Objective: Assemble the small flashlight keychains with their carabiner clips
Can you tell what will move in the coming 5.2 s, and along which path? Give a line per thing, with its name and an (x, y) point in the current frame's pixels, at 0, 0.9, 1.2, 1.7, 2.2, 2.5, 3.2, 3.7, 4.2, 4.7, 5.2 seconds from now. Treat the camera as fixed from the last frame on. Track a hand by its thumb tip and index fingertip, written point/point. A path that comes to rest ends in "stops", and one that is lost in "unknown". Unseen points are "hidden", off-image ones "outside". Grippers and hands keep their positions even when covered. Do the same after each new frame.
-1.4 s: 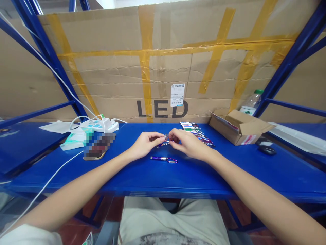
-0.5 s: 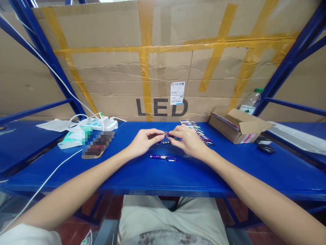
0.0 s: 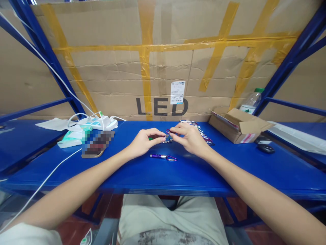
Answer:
purple flashlight keychain: (164, 136) (162, 135) (160, 133) (163, 139) (163, 150) stops
green mini flashlight: (151, 140) (151, 140) (151, 140) (151, 140) hidden hidden hidden (154, 139) (156, 138) (157, 131) (158, 131)
left hand: (167, 140)/(167, 137) (166, 139)/(166, 137) (164, 136)/(164, 133) (163, 141)/(165, 139) (163, 151)/(165, 149) (163, 150)/(164, 150) (162, 153)/(161, 152) (157, 140)/(157, 135) (156, 139)/(156, 137) (158, 135)/(157, 133) (160, 135)/(159, 133)
right hand: (170, 134)/(167, 135) (168, 136)/(164, 136) (169, 135)/(164, 135) (172, 140)/(168, 141) (174, 149)/(174, 149) (175, 150)/(176, 151) (173, 154)/(174, 154) (169, 141)/(165, 140) (166, 143)/(166, 145) (169, 137)/(170, 138) (168, 137)/(171, 136)

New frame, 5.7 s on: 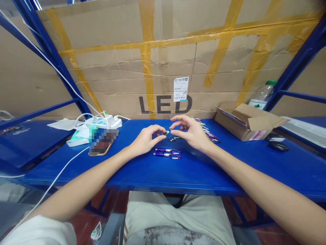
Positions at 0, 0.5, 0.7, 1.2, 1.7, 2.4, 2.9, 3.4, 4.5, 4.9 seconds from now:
right hand: (171, 131)/(171, 121) (169, 132)/(168, 121) (169, 132)/(168, 119) (170, 133)/(168, 129) (170, 133)/(168, 131) (175, 129)/(171, 128) (171, 140)/(170, 141) (173, 131)/(174, 132) (168, 133)/(168, 126) (167, 132)/(169, 132)

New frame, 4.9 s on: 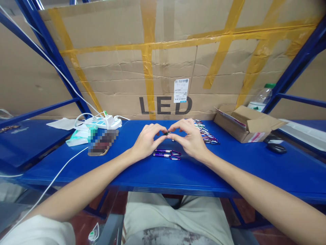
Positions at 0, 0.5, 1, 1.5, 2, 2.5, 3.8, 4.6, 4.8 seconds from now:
right hand: (167, 133)/(170, 133) (169, 134)/(168, 134) (168, 136)/(167, 136) (173, 138)/(171, 137) (172, 141)/(172, 141) (172, 141)/(173, 143) (171, 133)/(171, 133) stops

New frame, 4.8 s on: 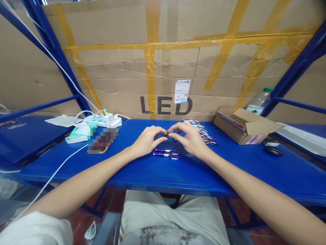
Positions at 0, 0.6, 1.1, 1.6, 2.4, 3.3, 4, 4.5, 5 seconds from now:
left hand: (167, 138)/(166, 136) (167, 137)/(166, 136) (164, 134)/(167, 128) (164, 134)/(163, 130) (165, 136)/(164, 131) (167, 139)/(167, 135) stops
right hand: (169, 134)/(169, 134) (168, 136)/(168, 138) (176, 138)/(174, 140) (176, 139)/(176, 140) (174, 139)/(174, 142) (173, 134)/(172, 136) (172, 135)/(174, 138) (170, 136)/(174, 135) (171, 134)/(172, 136)

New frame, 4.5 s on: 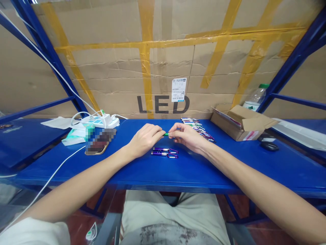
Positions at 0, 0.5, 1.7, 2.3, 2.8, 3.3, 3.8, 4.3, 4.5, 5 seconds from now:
right hand: (168, 135)/(172, 134) (169, 133)/(169, 135) (168, 133)/(170, 137) (165, 133)/(170, 136) (170, 136)/(170, 139) (170, 135)/(173, 141) (175, 137)/(177, 140) (174, 133)/(172, 132) (170, 135)/(171, 135) (168, 138)/(168, 138)

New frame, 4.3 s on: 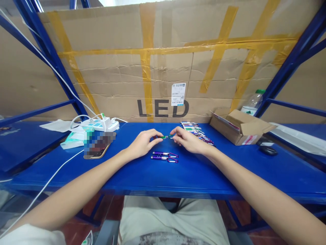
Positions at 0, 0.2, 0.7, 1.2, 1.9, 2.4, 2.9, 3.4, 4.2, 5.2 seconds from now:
green mini flashlight: (164, 137) (163, 137) (161, 137) (163, 137) (162, 136) (163, 137) (162, 134) (163, 141) (165, 149) (158, 150)
green carabiner clip: (172, 137) (170, 137) (168, 138) (168, 138) (169, 134) (169, 133) (170, 133) (170, 139) (172, 150) (173, 151)
left hand: (163, 139)/(164, 138) (164, 139)/(165, 138) (165, 138)/(165, 137) (165, 138)/(165, 137) (165, 137)/(166, 135) (166, 139)/(166, 136) (163, 135)/(163, 132) (163, 140)/(165, 140) (165, 149)/(164, 148) (155, 127)/(155, 128)
right hand: (173, 137)/(171, 135) (169, 139)/(171, 138) (168, 141)/(167, 142) (168, 143)/(167, 143) (170, 137)/(167, 138) (170, 135)/(166, 137) (170, 136)/(166, 137) (172, 141)/(169, 140) (173, 146)/(173, 148) (168, 143)/(167, 145)

